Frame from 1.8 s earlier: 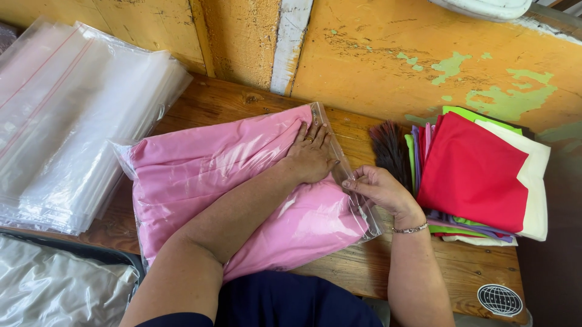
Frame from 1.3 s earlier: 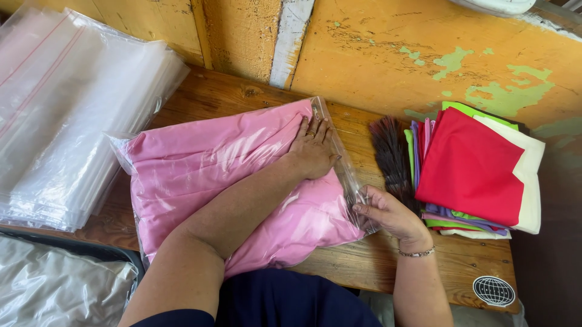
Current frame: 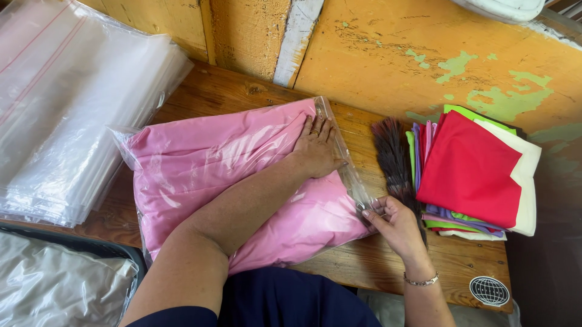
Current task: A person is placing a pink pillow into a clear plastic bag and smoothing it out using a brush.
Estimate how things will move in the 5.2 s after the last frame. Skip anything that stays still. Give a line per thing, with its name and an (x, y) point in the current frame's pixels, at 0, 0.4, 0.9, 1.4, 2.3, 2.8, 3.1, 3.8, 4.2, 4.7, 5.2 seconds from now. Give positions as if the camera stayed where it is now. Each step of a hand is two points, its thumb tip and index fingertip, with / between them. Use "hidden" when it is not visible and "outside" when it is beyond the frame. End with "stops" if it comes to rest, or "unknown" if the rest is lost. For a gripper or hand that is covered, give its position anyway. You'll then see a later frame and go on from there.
left hand: (348, 163)/(334, 130) (348, 163)/(334, 130) (348, 161)/(336, 126) (350, 161)/(336, 126) (350, 164)/(334, 129) (349, 162)/(334, 128) (354, 147)/(336, 121) (355, 143)/(339, 119) (355, 141)/(339, 118) (355, 136)/(341, 114) (357, 136)/(343, 114)
right hand: (364, 213)/(369, 208) (358, 214)/(363, 211) (365, 217)/(374, 226) (373, 219)/(369, 203) (361, 185)/(366, 174) (349, 168)/(354, 160) (348, 166)/(350, 160) (340, 159)/(350, 152) (344, 153)/(346, 150) (349, 148)/(347, 154) (347, 151)/(345, 154)

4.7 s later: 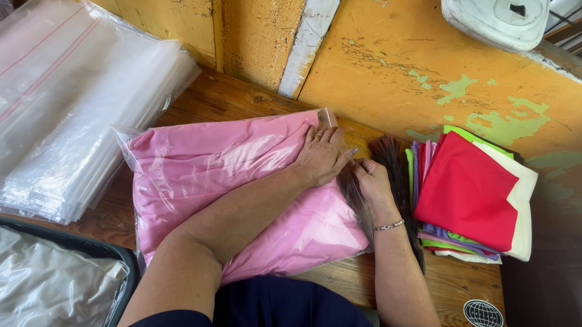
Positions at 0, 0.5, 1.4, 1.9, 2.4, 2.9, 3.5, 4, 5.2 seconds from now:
left hand: (356, 149)/(342, 128) (358, 150)/(344, 128) (334, 162)/(336, 159) (336, 163)/(333, 160) (338, 165)/(336, 164) (339, 166)/(338, 167) (343, 169)/(340, 167) (339, 165)/(337, 166) (335, 162)/(331, 162)
right hand: (349, 162)/(346, 167) (347, 164)/(344, 167) (345, 171)/(342, 169) (349, 178)/(346, 176) (347, 177)/(345, 175) (345, 173)/(345, 172) (346, 173)/(346, 172) (344, 172)/(345, 171) (340, 175)/(344, 163)

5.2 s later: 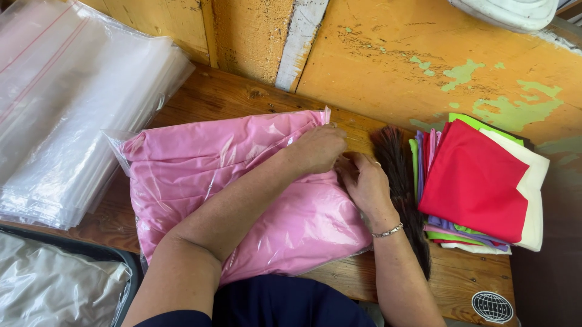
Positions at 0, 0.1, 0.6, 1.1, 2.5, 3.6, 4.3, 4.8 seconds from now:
pink pillow in clear zip bag: (245, 193) (245, 193) (246, 190) (243, 188) (245, 186) (245, 187) (242, 186) (239, 182)
left hand: (335, 156)/(331, 156) (338, 159)/(335, 160) (341, 153)/(333, 151) (327, 136)/(321, 133) (344, 162)/(340, 160) (344, 165)/(340, 163) (331, 152)/(322, 147) (319, 140)/(316, 138)
right hand: (340, 168)/(344, 156) (342, 169)/(343, 161) (351, 172)/(354, 172) (357, 188)/(356, 184) (354, 183)/(351, 181) (349, 178)/(347, 180) (359, 190)/(364, 201) (366, 192)/(371, 208)

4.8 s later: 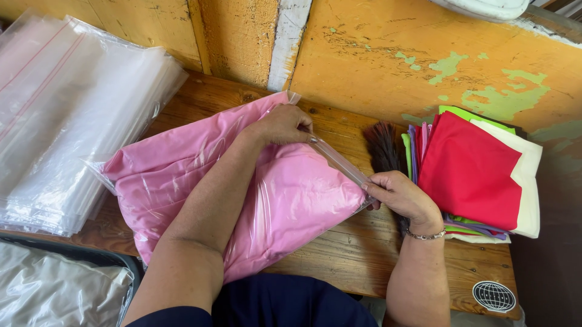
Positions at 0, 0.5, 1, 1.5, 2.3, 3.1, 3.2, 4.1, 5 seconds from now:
left hand: (313, 139)/(310, 138) (312, 138)/(308, 135) (309, 137)/(307, 136) (307, 135)/(308, 133) (322, 147)/(319, 144) (324, 151)/(322, 145) (323, 149)/(321, 144) (295, 113)/(296, 110) (325, 126)/(310, 118)
right hand: (361, 187)/(367, 203) (364, 187)/(368, 198) (366, 190)/(368, 196) (369, 185)/(375, 194) (348, 179)/(351, 177) (347, 171)/(346, 174) (347, 170)/(345, 173) (353, 177)/(352, 180) (355, 181)/(357, 184)

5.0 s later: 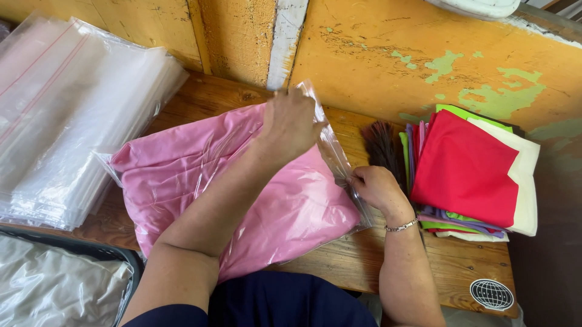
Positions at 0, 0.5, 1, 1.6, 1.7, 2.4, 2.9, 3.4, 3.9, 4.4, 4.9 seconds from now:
pink pillow in clear zip bag: (238, 188) (262, 182) (274, 176) (255, 182) (254, 182) (275, 176) (280, 178) (282, 176) (283, 179) (280, 182) (288, 180)
dark feather brush: (387, 156) (387, 156) (387, 156) (366, 167) (370, 156) (284, 186) (267, 164) (189, 222) (229, 158) (315, 131) (352, 145)
left hand: (321, 124)/(306, 116) (333, 149)/(323, 130) (321, 160)/(309, 148) (293, 196)/(282, 152) (292, 194)/(281, 152) (282, 212)/(277, 173) (284, 233)/(283, 192) (285, 230)/(287, 190) (292, 240)/(295, 196) (290, 234)/(293, 190) (260, 173)/(254, 139)
right hand: (352, 179)/(354, 182) (367, 162)/(370, 168) (371, 162)/(377, 171) (388, 180)/(396, 177) (398, 169)/(405, 166) (354, 213)/(361, 202) (342, 199)/(335, 174) (290, 228)/(269, 205) (318, 191)/(309, 165) (366, 160)/(367, 149) (387, 184)/(391, 172)

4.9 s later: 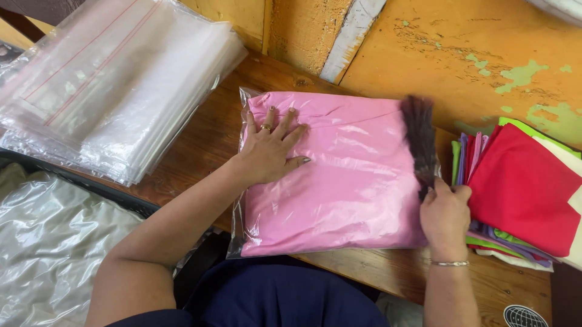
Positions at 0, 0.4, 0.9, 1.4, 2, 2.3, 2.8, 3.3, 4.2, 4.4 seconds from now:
pink pillow in clear zip bag: (335, 173) (336, 178) (365, 184) (354, 184) (339, 183) (345, 184) (343, 183) (334, 186) (317, 168) (318, 165)
dark feather brush: (421, 145) (401, 128) (364, 117) (436, 162) (410, 145) (354, 159) (317, 174) (397, 147) (380, 138) (381, 134)
left hand: (308, 161)/(306, 127) (313, 149)/(308, 118) (338, 187)/(320, 164) (345, 203)/(342, 163) (337, 183)/(319, 159) (335, 186)/(323, 140) (335, 191)/(330, 154) (323, 198)/(312, 163) (310, 199)/(299, 158) (313, 199)/(302, 160)
right hand: (431, 193)/(437, 181) (423, 184)/(434, 171) (393, 176)/(397, 154) (428, 211)/(440, 198) (405, 212)/(413, 202) (376, 213)/(379, 186) (348, 233)/(347, 204) (396, 199)/(412, 191) (399, 190)/(395, 167) (396, 184)/(394, 165)

